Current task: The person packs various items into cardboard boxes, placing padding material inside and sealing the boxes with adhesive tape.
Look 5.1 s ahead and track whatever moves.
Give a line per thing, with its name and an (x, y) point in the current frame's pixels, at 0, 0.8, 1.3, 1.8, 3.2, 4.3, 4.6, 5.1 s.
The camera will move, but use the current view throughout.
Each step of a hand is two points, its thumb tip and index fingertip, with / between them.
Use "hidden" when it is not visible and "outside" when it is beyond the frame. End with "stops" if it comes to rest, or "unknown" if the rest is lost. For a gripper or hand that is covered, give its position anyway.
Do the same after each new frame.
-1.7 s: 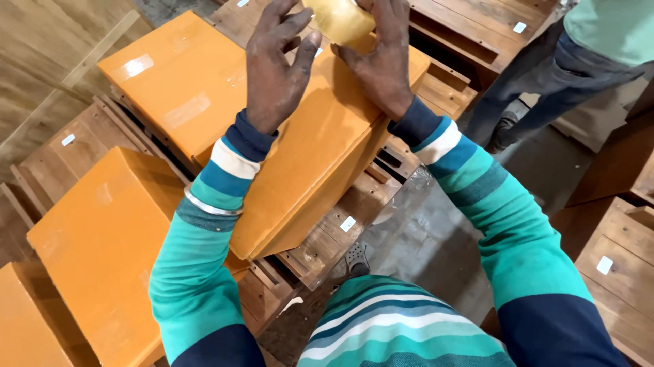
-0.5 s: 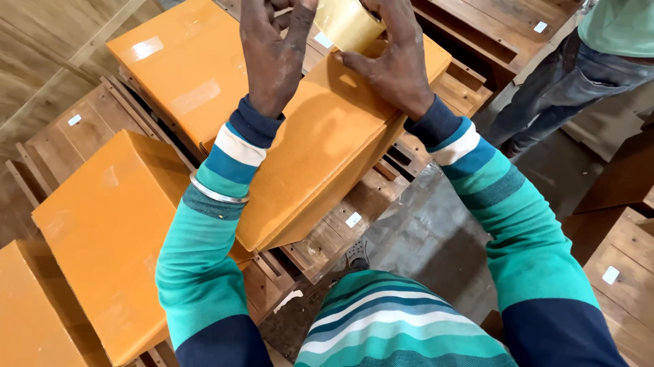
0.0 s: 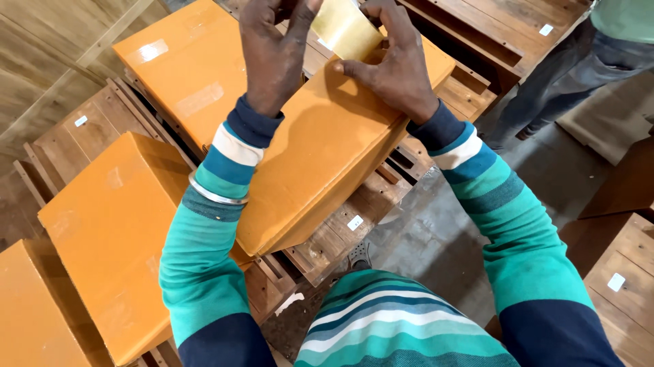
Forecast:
roll of clear packing tape: (346, 28) (410, 93) (394, 77) (397, 76) (455, 101) (468, 130) (424, 152) (437, 132)
left hand: (319, 3)/outside (331, 24)/(327, 39) (348, 97)/(355, 97) (335, 85)/(359, 90) (399, 124)/(392, 89) (442, 107)/(443, 90) (423, 129)/(421, 109) (416, 112)/(412, 109)
right hand: (335, 68)/(360, 19) (455, 113)/(417, 107) (425, 67)/(398, 75) (412, 74)/(394, 83) (492, 85)/(470, 77) (464, 126)/(456, 89) (415, 135)/(415, 113) (415, 141)/(419, 136)

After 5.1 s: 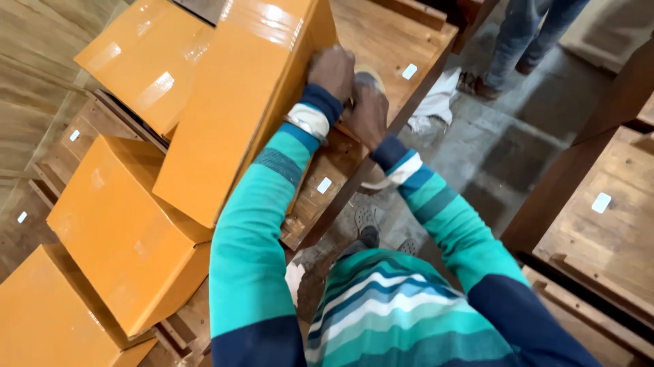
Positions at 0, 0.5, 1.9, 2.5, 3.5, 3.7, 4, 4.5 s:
roll of clear packing tape: (366, 87) (354, 106) (362, 82) (352, 94) (296, 116) (267, 120) (261, 168) (225, 155)
orange cardboard box: (250, 105) (250, 105) (270, 111) (274, 126) (198, 150) stops
left hand: (346, 68)/(342, 65) (350, 91)/(340, 65) (268, 22)/(254, 7) (255, 41)/(257, 53) (308, 110)/(286, 58) (247, 90)/(239, 73) (140, 101)/(142, 106) (189, 126)/(201, 128)
right hand: (345, 99)/(348, 93) (342, 87)/(347, 75) (362, 86)/(363, 67) (352, 77)/(355, 68) (297, 139)/(279, 79) (262, 145)/(241, 77) (273, 186)/(222, 104) (232, 164)/(222, 131)

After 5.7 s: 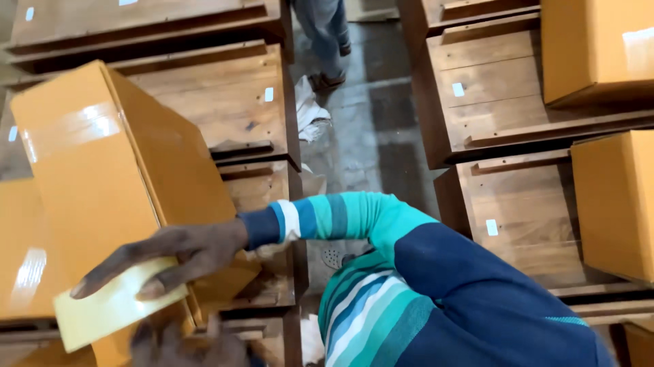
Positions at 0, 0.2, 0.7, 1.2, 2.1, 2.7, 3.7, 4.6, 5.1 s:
roll of clear packing tape: (120, 303) (122, 269) (193, 251) (213, 262) (232, 228) (231, 227) (180, 245) (235, 241) (264, 215)
orange cardboard box: (128, 194) (128, 194) (128, 194) (128, 194) (128, 194) (128, 194) (85, 261) (105, 255) (120, 270)
left hand: (196, 281)/(170, 278) (194, 278)/(168, 282) (169, 269)/(154, 275) (150, 296)/(127, 307) (210, 221)/(196, 217) (199, 206)/(200, 209) (103, 220)/(95, 219) (97, 240)/(117, 232) (138, 269)/(125, 216)
right hand: (146, 295)/(98, 282) (135, 274)/(102, 278) (179, 262)/(182, 254) (200, 267)/(203, 262) (209, 228)/(204, 217) (212, 219)/(213, 212) (180, 273)/(164, 262) (229, 249)/(222, 244) (262, 231)/(262, 209)

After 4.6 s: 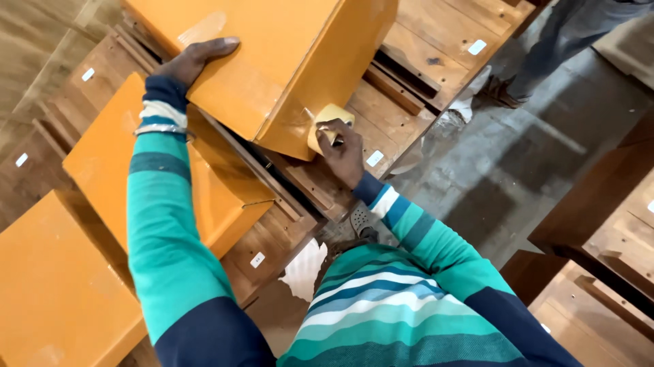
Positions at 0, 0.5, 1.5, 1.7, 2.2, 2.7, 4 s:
roll of clear packing tape: (331, 129) (399, 125) outside outside outside (512, 76) (580, 287)
orange cardboard box: (281, 56) (338, 70) outside outside outside outside hidden
left hand: (230, 43)/(243, 48) (280, 93)/(281, 35) outside outside outside outside (562, 264)/(573, 261)
right hand: (322, 133)/(319, 124) (390, 137)/(398, 117) outside outside outside (503, 74)/(513, 70) (580, 286)/(609, 281)

